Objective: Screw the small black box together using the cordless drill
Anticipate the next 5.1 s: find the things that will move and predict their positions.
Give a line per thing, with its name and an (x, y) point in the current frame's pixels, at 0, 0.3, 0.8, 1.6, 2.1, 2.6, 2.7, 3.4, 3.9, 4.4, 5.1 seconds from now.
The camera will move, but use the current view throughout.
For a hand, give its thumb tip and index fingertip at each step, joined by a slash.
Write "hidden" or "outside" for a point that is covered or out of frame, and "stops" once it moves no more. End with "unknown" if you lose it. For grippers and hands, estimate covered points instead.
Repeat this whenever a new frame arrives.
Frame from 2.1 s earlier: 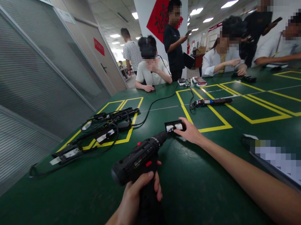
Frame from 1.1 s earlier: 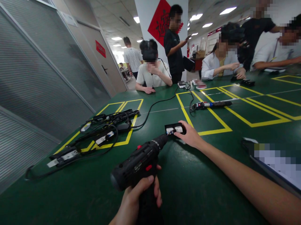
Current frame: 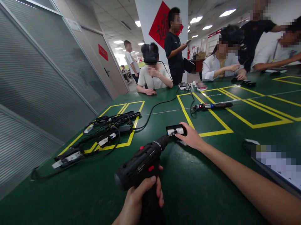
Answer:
left hand: (155, 174)/(161, 168) (155, 174)/(163, 169) (155, 175)/(163, 171) (156, 174)/(163, 172) (156, 174)/(163, 172) (156, 175)/(162, 172) (156, 175)/(162, 172) (156, 174)/(163, 165) (157, 174)/(163, 175) (157, 174)/(163, 174) (157, 174)/(165, 168)

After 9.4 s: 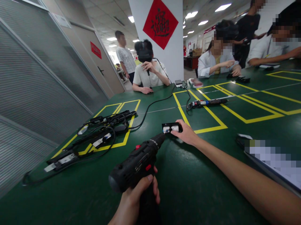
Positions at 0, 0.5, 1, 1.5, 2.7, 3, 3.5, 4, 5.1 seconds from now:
left hand: (151, 173)/(157, 172) (151, 173)/(158, 168) (151, 173)/(158, 170) (152, 173)/(158, 170) (151, 173)/(157, 170) (151, 173)/(157, 171) (152, 173)/(157, 172) (151, 172)/(158, 166) (154, 172)/(158, 169)

